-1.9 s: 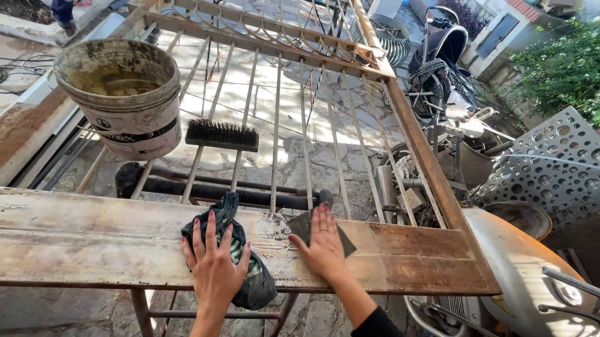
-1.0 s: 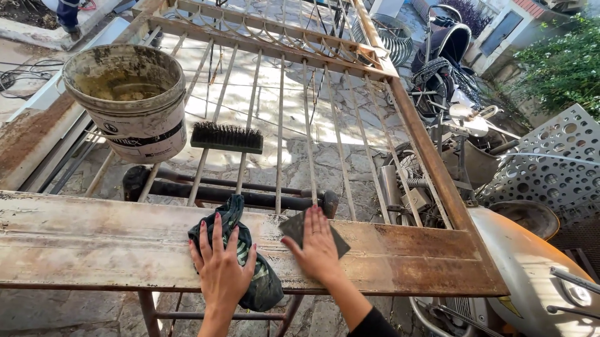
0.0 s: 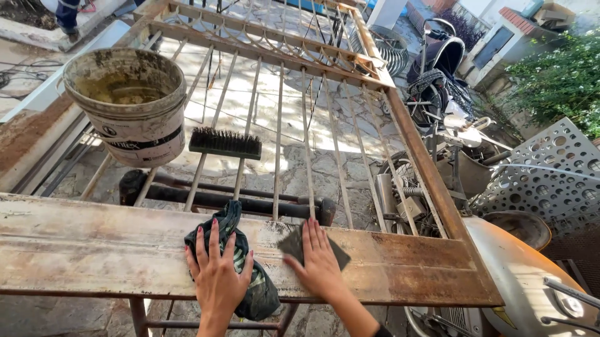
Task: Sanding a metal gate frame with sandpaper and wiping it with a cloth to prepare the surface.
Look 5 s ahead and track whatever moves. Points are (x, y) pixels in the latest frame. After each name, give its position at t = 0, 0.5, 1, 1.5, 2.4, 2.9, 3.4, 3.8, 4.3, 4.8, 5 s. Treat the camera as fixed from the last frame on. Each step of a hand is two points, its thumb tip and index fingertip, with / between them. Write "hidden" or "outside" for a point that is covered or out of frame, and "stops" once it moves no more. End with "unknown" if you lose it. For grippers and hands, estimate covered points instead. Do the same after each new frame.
dark gray sandpaper sheet: (313, 249) (315, 255) (319, 262) (321, 269) (323, 262) (327, 263) (336, 266) (329, 272) (338, 274) (338, 274) (322, 270)
right hand: (284, 256)/(307, 222) (283, 269)/(305, 229) (288, 281)/(306, 237) (291, 289)/(307, 244) (292, 280)/(310, 237) (298, 279)/(318, 242) (306, 279)/(325, 243) (297, 294)/(318, 250) (305, 298)/(326, 251) (306, 295)/(325, 250) (286, 295)/(308, 246)

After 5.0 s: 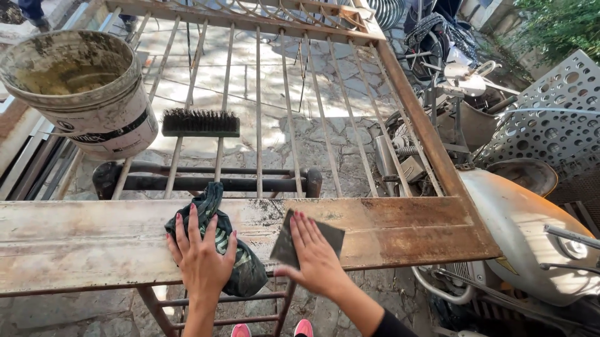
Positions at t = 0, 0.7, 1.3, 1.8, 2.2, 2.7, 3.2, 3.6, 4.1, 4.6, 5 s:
dark gray sandpaper sheet: (307, 242) (325, 239) (311, 239) (310, 242) (316, 239) (321, 245) (342, 253) (350, 248) (361, 251) (341, 243) (324, 258)
right hand: (272, 269)/(293, 219) (292, 262)/(311, 217) (277, 261)/(299, 216) (275, 270)/(295, 220) (280, 261)/(300, 213) (286, 274)/(292, 222) (302, 266)/(310, 221) (318, 263)/(323, 220) (332, 258)/(336, 222) (322, 285)/(332, 224) (304, 294)/(308, 242)

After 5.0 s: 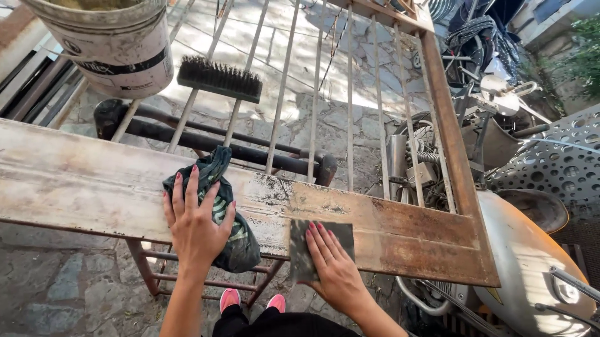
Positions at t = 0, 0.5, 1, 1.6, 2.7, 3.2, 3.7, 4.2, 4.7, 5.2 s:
dark gray sandpaper sheet: (322, 251) (311, 253) (320, 256) (351, 241) (367, 245) (350, 233) (341, 252) (361, 249) (352, 246) (337, 256)
right hand: (293, 282)/(309, 232) (292, 274)/(290, 244) (308, 279)/(306, 251) (335, 253)/(337, 232) (354, 258)/(359, 236) (336, 243)/(338, 227) (327, 268)/(330, 246) (350, 261)/(351, 242) (342, 260)/(340, 243) (323, 274)/(323, 252)

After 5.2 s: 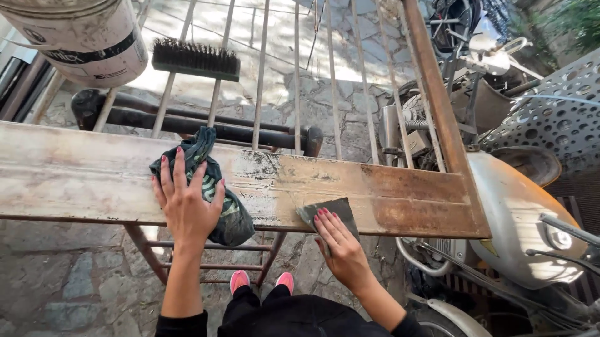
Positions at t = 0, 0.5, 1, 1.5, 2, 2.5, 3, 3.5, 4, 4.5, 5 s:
dark gray sandpaper sheet: (329, 221) (343, 225) (357, 222) (343, 210) (338, 225) (349, 224) (344, 205) (318, 190) (329, 197) (350, 188) (346, 166)
right hand: (317, 239)/(315, 218) (331, 245)/(329, 227) (345, 238)/(344, 222) (329, 225)/(328, 211) (325, 244)/(325, 226) (340, 242)/(339, 225) (334, 219)/(333, 204) (309, 207)/(308, 187) (322, 215)/(320, 195) (349, 202)/(347, 181) (335, 172)/(338, 155)

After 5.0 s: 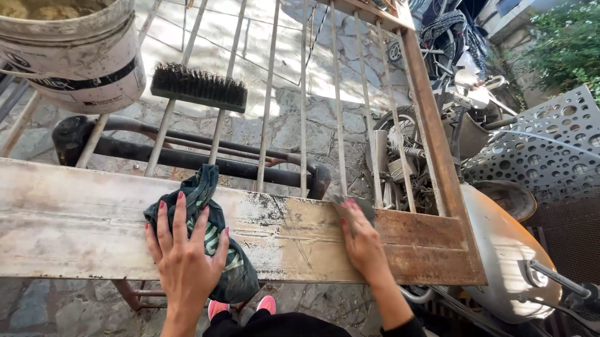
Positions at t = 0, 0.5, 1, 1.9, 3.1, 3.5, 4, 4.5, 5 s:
dark gray sandpaper sheet: (354, 214) (338, 225) (354, 229) (358, 212) (327, 213) (315, 214) (306, 225) (318, 222) (308, 215)
right hand: (344, 220)/(345, 201) (328, 241)/(326, 218) (349, 245)/(349, 223) (346, 218)/(348, 204) (317, 224)/(314, 205) (309, 225)/(304, 206) (293, 238)/(295, 217) (308, 231)/(311, 211) (296, 220)/(299, 205)

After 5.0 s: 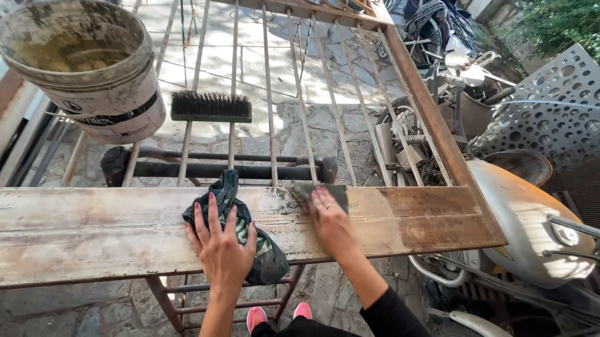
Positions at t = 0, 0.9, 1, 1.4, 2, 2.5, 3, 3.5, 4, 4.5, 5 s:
dark gray sandpaper sheet: (322, 200) (315, 232) (318, 254) (326, 256) (340, 241) (351, 235) (366, 217) (369, 208) (374, 200) (357, 195) (356, 207)
right hand: (312, 206)/(312, 193) (307, 247)/(301, 229) (306, 277)/(303, 253) (315, 279)/(313, 256) (332, 261)/(329, 242) (345, 254)/(339, 239) (359, 234)/(354, 216) (363, 218)/(358, 205) (363, 206)/(364, 190) (347, 201)/(343, 190) (348, 219)/(346, 203)

